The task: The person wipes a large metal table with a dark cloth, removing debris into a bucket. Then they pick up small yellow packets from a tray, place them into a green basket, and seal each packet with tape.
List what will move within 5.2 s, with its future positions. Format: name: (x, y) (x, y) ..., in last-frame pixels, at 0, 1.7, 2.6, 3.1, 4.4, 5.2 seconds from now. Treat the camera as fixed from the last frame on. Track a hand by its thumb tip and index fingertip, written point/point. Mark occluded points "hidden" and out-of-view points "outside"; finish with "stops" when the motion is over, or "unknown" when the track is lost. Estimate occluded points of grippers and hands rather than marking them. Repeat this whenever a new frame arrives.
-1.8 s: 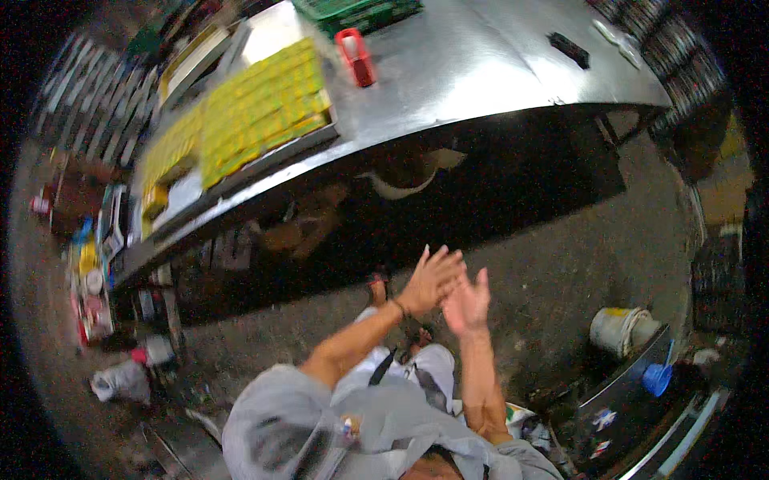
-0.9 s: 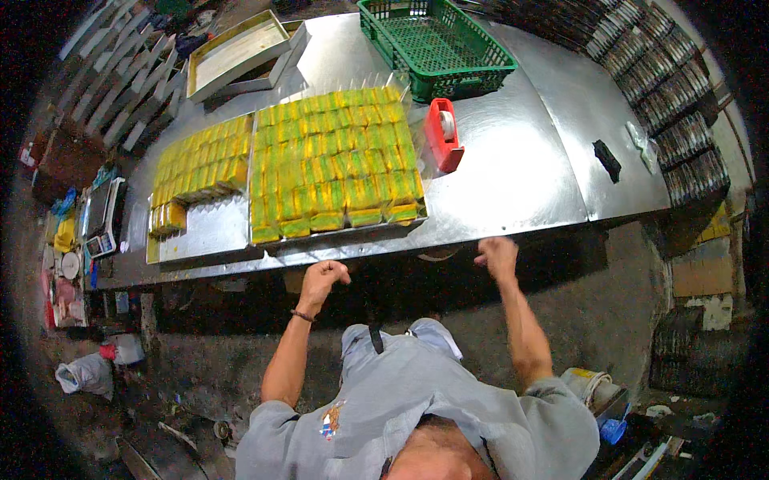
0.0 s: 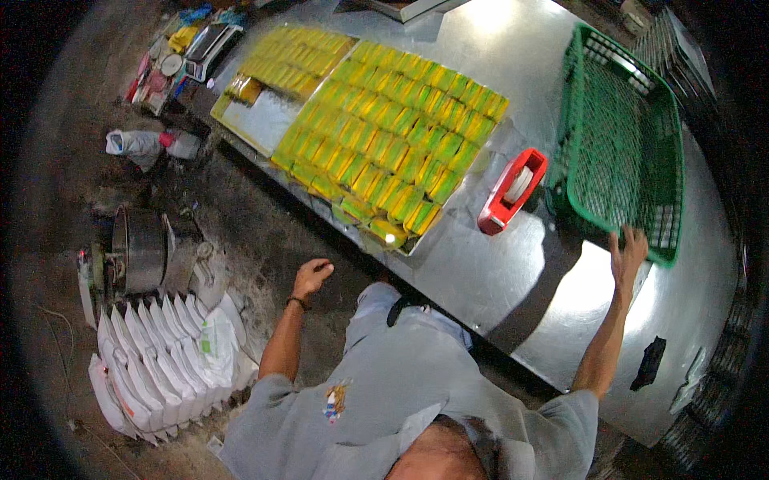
green plastic basket: (618, 144) (595, 248) stops
bunch of yellow packets: (244, 90) (250, 99) (463, 226) (561, 323) (538, 327) (538, 327)
left hand: (330, 269)/(324, 265) (243, 98)/(240, 93) (431, 242)/(431, 176) (536, 328)/(544, 284) (538, 304)/(554, 265) (382, 279)/(378, 271)
right hand: (613, 232)/(623, 225) (249, 104)/(263, 99) (510, 284)/(532, 244) (577, 347)/(583, 322) (575, 338)/(591, 312) (465, 265)/(468, 280)

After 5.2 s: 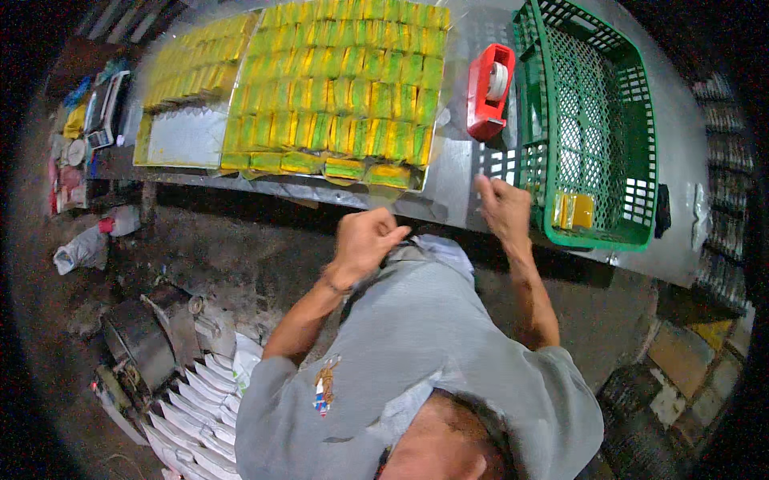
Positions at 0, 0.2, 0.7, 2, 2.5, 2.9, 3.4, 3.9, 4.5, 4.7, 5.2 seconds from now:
yellow wrapped packet: (388, 176) (388, 176) (370, 193) (416, 280) (401, 261) (401, 250) (463, 248) (569, 209) (535, 232) (471, 210) (362, 188)
left hand: (405, 230)/(395, 224) (331, 234)/(323, 204) (365, 234)/(338, 157) (410, 247)/(422, 254) (395, 261)/(402, 251) (393, 256)/(402, 228) (464, 236)/(465, 221) (565, 214)/(573, 202) (528, 234)/(529, 214) (470, 206)/(482, 187) (335, 171)/(366, 169)
right hand: (480, 181)/(486, 195) (425, 204)/(426, 184) (406, 204)/(401, 194) (431, 279)/(439, 250) (407, 271)/(407, 268) (415, 249)/(431, 253) (481, 239)/(482, 226) (567, 219)/(576, 213) (538, 236)/(540, 216) (499, 207)/(491, 191) (493, 97)/(493, 107)

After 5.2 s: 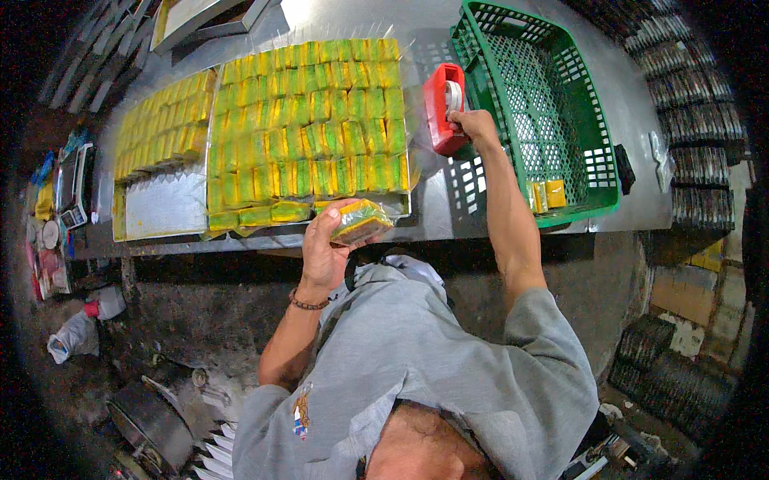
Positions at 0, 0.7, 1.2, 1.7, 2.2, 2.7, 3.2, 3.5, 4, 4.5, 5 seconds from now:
yellow wrapped packet: (359, 221) (388, 182) (478, 218) (568, 202) (613, 208) (617, 199) (588, 183) (586, 177) (581, 181) (572, 185) (566, 191)
left hand: (333, 210)/(359, 202) (362, 168)/(385, 170) (436, 174)/(446, 176) (498, 162)/(500, 161) (543, 169)/(545, 176) (551, 194)/(556, 182) (528, 187)/(532, 183) (536, 194)/(535, 185) (531, 192)/(534, 188) (538, 197)/(536, 165) (532, 208)/(530, 180)
right hand: (449, 113)/(451, 122) (474, 159)/(452, 154) (511, 196)/(456, 169) (503, 245)/(507, 207) (548, 226)/(569, 190) (607, 197)/(609, 187) (570, 183)/(577, 168) (569, 176)/(579, 165) (556, 184)/(563, 167) (550, 193)/(541, 164) (550, 201)/(538, 176)

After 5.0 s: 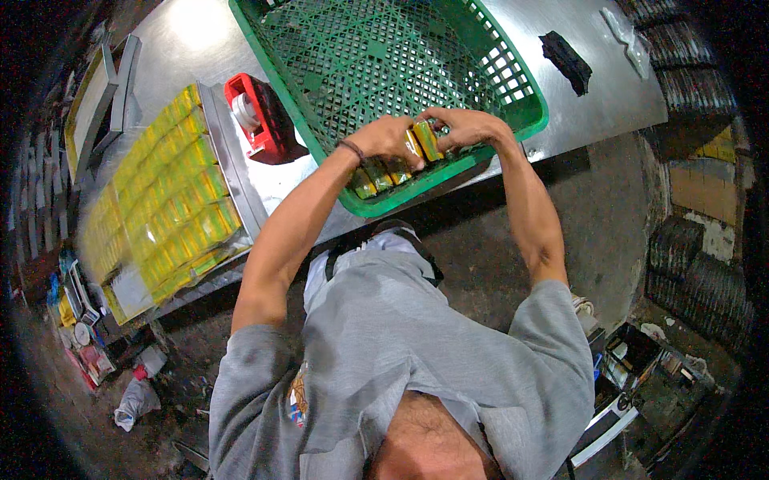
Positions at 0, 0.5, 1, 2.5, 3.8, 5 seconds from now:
yellow wrapped packet: hidden hidden hidden (222, 274) (261, 335) (281, 266)
left hand: (414, 169)/(410, 131) (414, 165)/(410, 131) (414, 148)/(408, 122) (201, 310)/(177, 259) (233, 328)/(247, 326) (256, 286)/(250, 278)
right hand: (439, 150)/(420, 121) (433, 146)/(413, 127) (435, 146)/(414, 117) (168, 297)/(149, 269) (258, 341)/(242, 338) (279, 274)/(266, 275)

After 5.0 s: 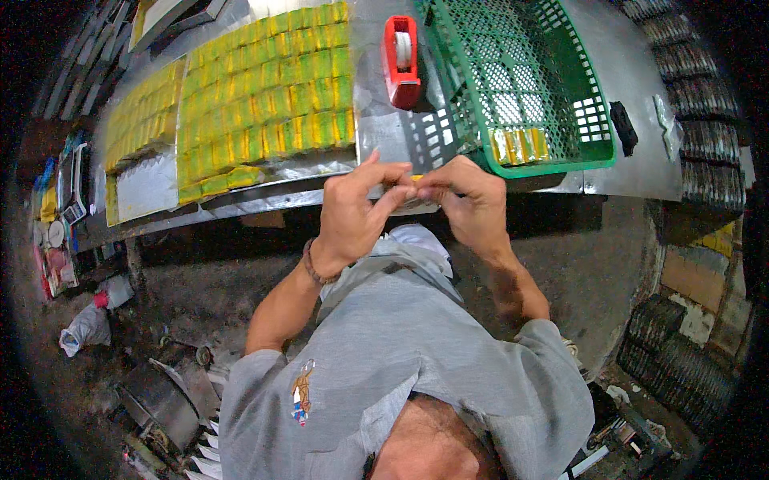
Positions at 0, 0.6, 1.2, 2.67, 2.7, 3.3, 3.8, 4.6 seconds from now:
yellow wrapped packet: (416, 187) (506, 149) (472, 162) (314, 118) (319, 116) (416, 125) (509, 123) (545, 147)
left hand: (407, 188)/(406, 177) (496, 164)/(504, 148) (459, 161)/(452, 135) (297, 106)/(321, 110) (302, 103)/(326, 108) (399, 95)/(417, 110) (495, 103)/(501, 105) (320, 188)/(339, 160)
right hand: (431, 187)/(426, 180) (507, 163)/(514, 153) (480, 164)/(472, 151) (420, 110)/(412, 102) (421, 116)/(403, 102) (438, 149)/(462, 90) (512, 157)/(527, 124) (546, 154)/(538, 123)

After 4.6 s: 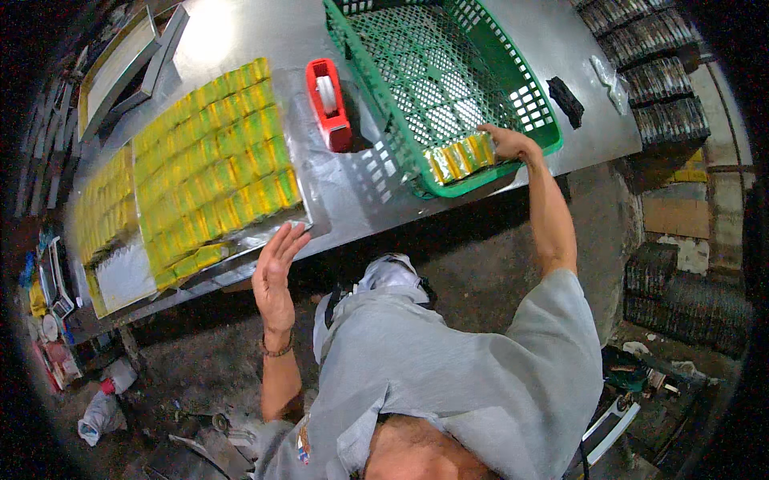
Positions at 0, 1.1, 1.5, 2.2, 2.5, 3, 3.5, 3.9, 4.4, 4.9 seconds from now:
yellow wrapped packet: (489, 146) (495, 120) (487, 150) (485, 144) hidden hidden hidden hidden hidden hidden
clear plastic bags: hidden hidden hidden hidden hidden (90, 280) (92, 261) (92, 263) (92, 260) (132, 220)
left hand: (275, 261)/(288, 225) (298, 218)/(303, 197) (306, 205)/(309, 185) (277, 220)/(282, 203) (175, 261)/(178, 259) (87, 292)/(85, 292) (92, 273)/(85, 271) (93, 276)/(93, 277) (83, 298)/(77, 297) (91, 300)/(92, 299)
right hand: (491, 153)/(477, 125) (497, 129)/(495, 98) (481, 146)/(477, 135) (490, 146)/(483, 103) (472, 102)/(458, 61) (132, 173)/(131, 137) (108, 270)/(99, 255) (90, 291)/(86, 277) (88, 272)/(90, 266) (116, 240)/(124, 237)

